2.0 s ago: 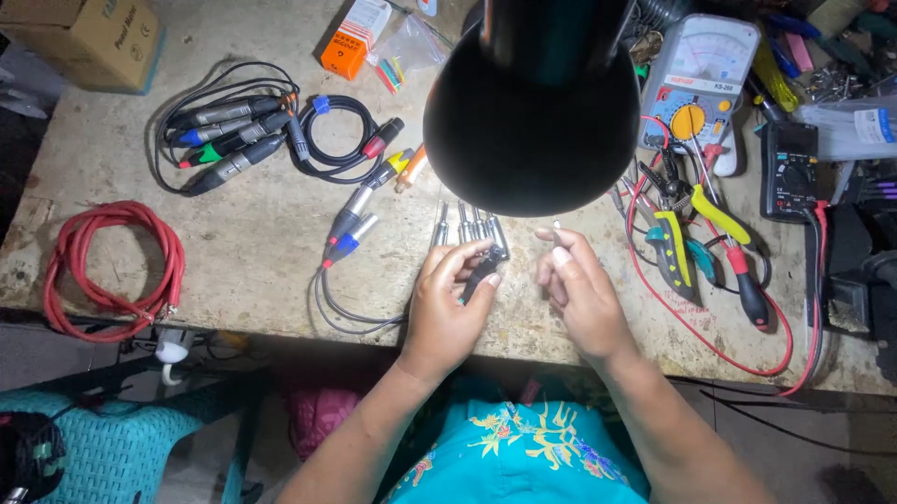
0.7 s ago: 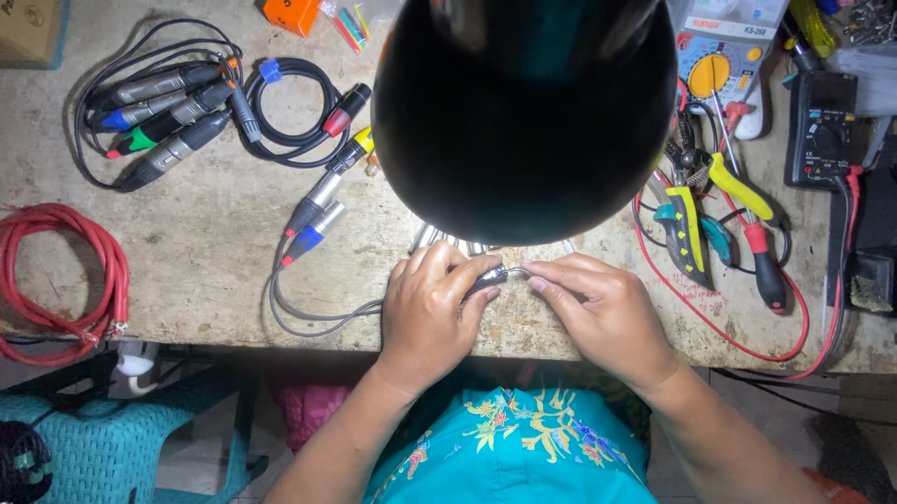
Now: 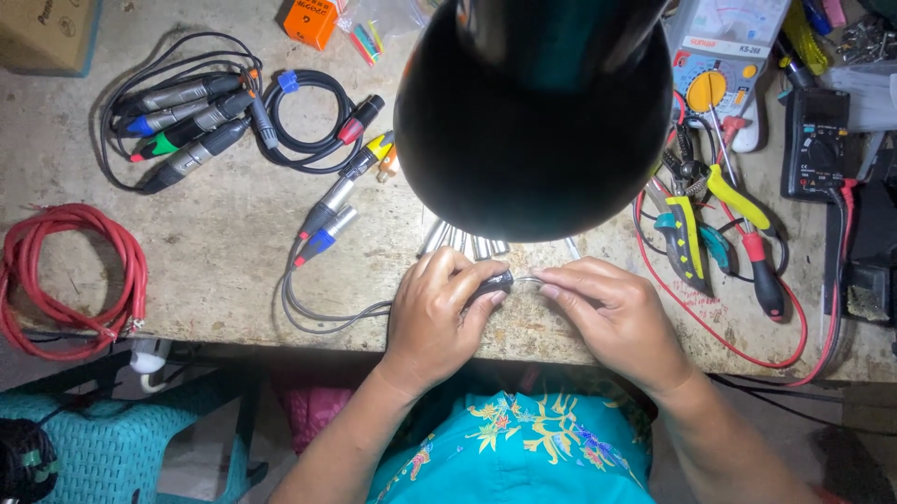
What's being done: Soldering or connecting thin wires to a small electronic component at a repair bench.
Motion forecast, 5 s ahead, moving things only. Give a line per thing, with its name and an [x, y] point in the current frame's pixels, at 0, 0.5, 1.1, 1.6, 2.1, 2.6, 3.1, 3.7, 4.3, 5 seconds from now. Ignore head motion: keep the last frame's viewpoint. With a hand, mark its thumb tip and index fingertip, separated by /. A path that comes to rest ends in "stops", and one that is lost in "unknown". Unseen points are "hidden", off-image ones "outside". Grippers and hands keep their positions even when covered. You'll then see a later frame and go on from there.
left hand: [499, 296]/[502, 270] [498, 294]/[501, 267] [480, 282]/[490, 252] [477, 285]/[483, 256] [484, 290]/[490, 260] [487, 294]/[505, 269] [474, 287]/[492, 257] [481, 294]/[485, 260] [479, 292]/[493, 265] [506, 314]/[500, 276]
right hand: [548, 284]/[529, 270] [530, 294]/[511, 283] [536, 279]/[518, 256] [525, 283]/[507, 257] [540, 288]/[518, 265] [546, 291]/[519, 278] [543, 289]/[519, 265] [528, 289]/[510, 272] [532, 296]/[510, 281] [543, 296]/[517, 281]

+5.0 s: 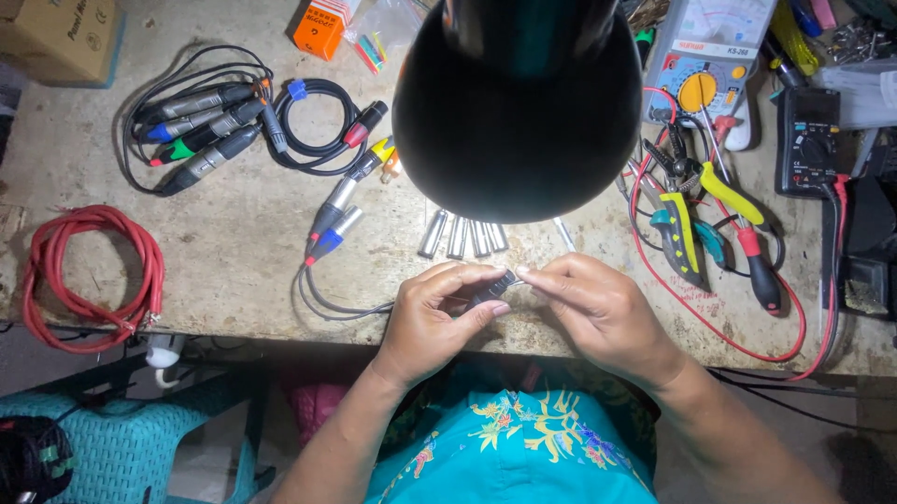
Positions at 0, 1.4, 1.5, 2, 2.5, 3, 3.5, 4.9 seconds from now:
black female XLR connector: [493, 288] [485, 281] [480, 276] [477, 276] [479, 279] [479, 279] [486, 276] [489, 280]
metal tweezers: [530, 283] [519, 280] [522, 282] [511, 272] [514, 275] [513, 275] [512, 282] [521, 279]
left hand: [505, 305]/[499, 268] [472, 280]/[493, 260] [466, 277]/[487, 255] [462, 277]/[484, 253] [465, 279]/[487, 256] [466, 281]/[487, 256] [476, 285]/[492, 254] [477, 291]/[493, 265]
right hand: [540, 287]/[515, 272] [528, 284]/[504, 276] [528, 294]/[512, 276] [522, 275]/[502, 266] [525, 280]/[506, 269] stops

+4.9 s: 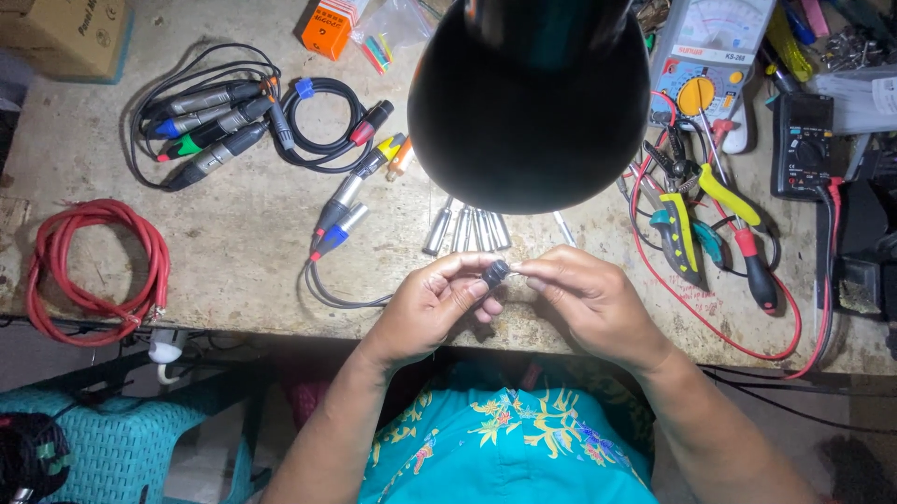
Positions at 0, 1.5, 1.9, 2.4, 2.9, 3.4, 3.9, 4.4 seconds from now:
black female XLR connector: [493, 276] [495, 278] [492, 280] [491, 287] [497, 290] [508, 292] [499, 287] [509, 283]
metal tweezers: [526, 274] [526, 283] [529, 282] [531, 285] [533, 290] [535, 295] [549, 269] [550, 272]
left hand: [481, 287]/[497, 261] [493, 290]/[501, 259] [506, 293]/[498, 257] [510, 295]/[494, 261] [506, 299]/[492, 263] [502, 295]/[508, 282] [512, 298]/[500, 270] [510, 301]/[503, 278]
right hand: [533, 278]/[508, 264] [530, 288]/[510, 279] [535, 289]/[516, 280] [533, 289]/[517, 276] [538, 293]/[520, 286] [538, 301]/[523, 292] [539, 283]/[524, 270] [512, 286]/[506, 266]

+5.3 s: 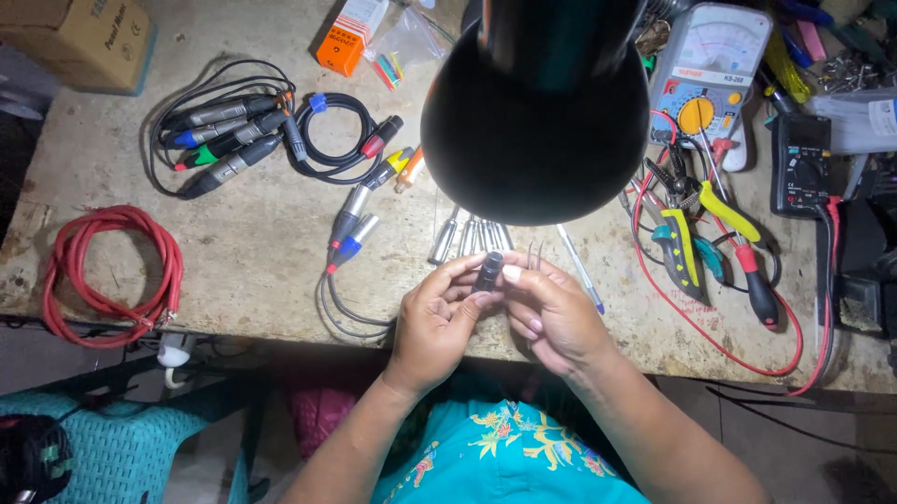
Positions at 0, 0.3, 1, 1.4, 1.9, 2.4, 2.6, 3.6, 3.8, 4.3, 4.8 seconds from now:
black female XLR connector: [488, 273] [489, 273] [480, 270] [482, 275] [485, 277] [484, 273] [481, 270] [496, 289] [475, 282] [454, 240] [443, 211]
metal tweezers: [534, 260] [533, 256] [529, 253] [525, 255] [525, 260] [520, 265] [529, 259] [535, 267] [550, 259] [587, 240] [587, 240]
left hand: [487, 292]/[483, 253] [482, 289]/[482, 263] [471, 286]/[470, 262] [488, 293]/[469, 260] [491, 297]/[474, 267] [492, 297]/[472, 259] [491, 291]/[472, 251] [507, 304]/[490, 271] [493, 289]/[473, 250] [476, 254]/[445, 232] [367, 245]/[362, 223]
right hand: [507, 269]/[495, 259] [503, 269]/[498, 261] [492, 267]/[491, 263] [493, 280]/[490, 268] [494, 285]/[491, 275] [489, 285]/[481, 268] [512, 267]/[488, 246] [496, 278]/[490, 268] [573, 229]/[559, 199] [462, 267]/[468, 229] [449, 236]/[447, 207]

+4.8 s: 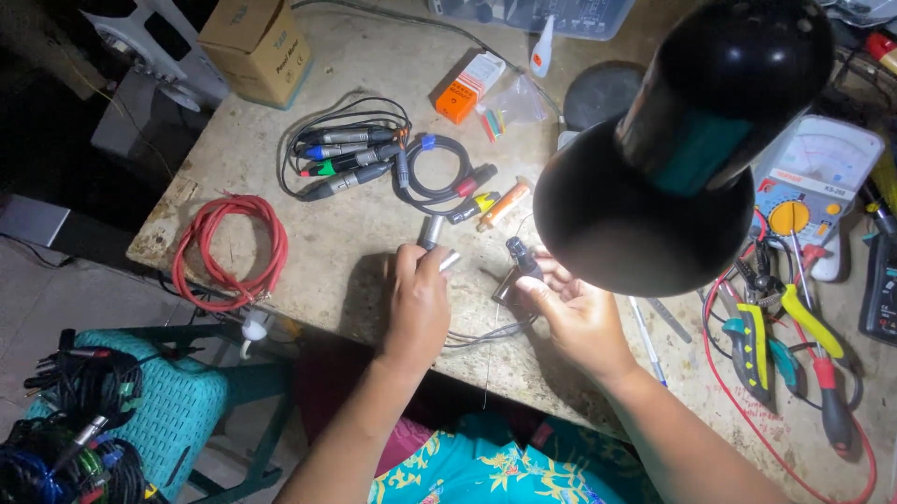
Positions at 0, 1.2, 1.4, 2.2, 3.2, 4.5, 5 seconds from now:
black female XLR connector: [524, 259] [491, 303] [489, 305] [504, 293] [492, 320] [494, 344] [520, 323]
silver male XLR connector with blue boot: [442, 265] [454, 298] [453, 301] [432, 307] [453, 314] [457, 342] [415, 318]
left hand: [447, 274]/[447, 254] [455, 302]/[462, 290] [454, 307]/[458, 288] [432, 308]/[441, 295] [452, 320]/[466, 318] [456, 347]/[462, 320] [417, 328]/[420, 302]
right hand: [526, 284]/[529, 256] [508, 317]/[499, 294] [505, 319]/[497, 297] [526, 313]/[516, 288] [508, 329]/[495, 308] [494, 355]/[484, 333] [520, 334]/[514, 315]

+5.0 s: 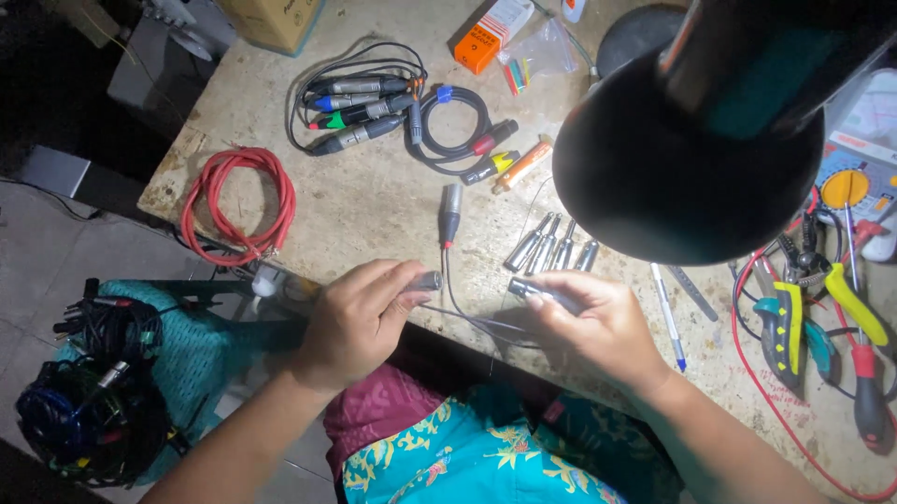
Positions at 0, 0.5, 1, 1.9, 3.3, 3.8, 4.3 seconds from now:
black female XLR connector: [533, 293] [519, 262] [518, 259] [522, 261] [512, 289] [508, 291] [499, 286]
silver male XLR connector with blue boot: [422, 281] hidden hidden hidden [415, 228] stops
silver male XLR connector with black and red boot: [450, 214] [456, 210] [468, 232] [454, 242] [475, 277] [433, 280] [462, 279]
left hand: [424, 292]/[428, 266] [463, 233]/[443, 199] [458, 242]/[468, 219] [455, 238]/[466, 221] [463, 272]/[475, 263] [434, 292]/[442, 268] [466, 289]/[476, 257]
right hand: [532, 303]/[527, 284] [516, 280]/[525, 246] [516, 279]/[521, 251] [527, 277]/[525, 249] [514, 302]/[504, 275] [526, 310]/[514, 284] [515, 300]/[503, 274]

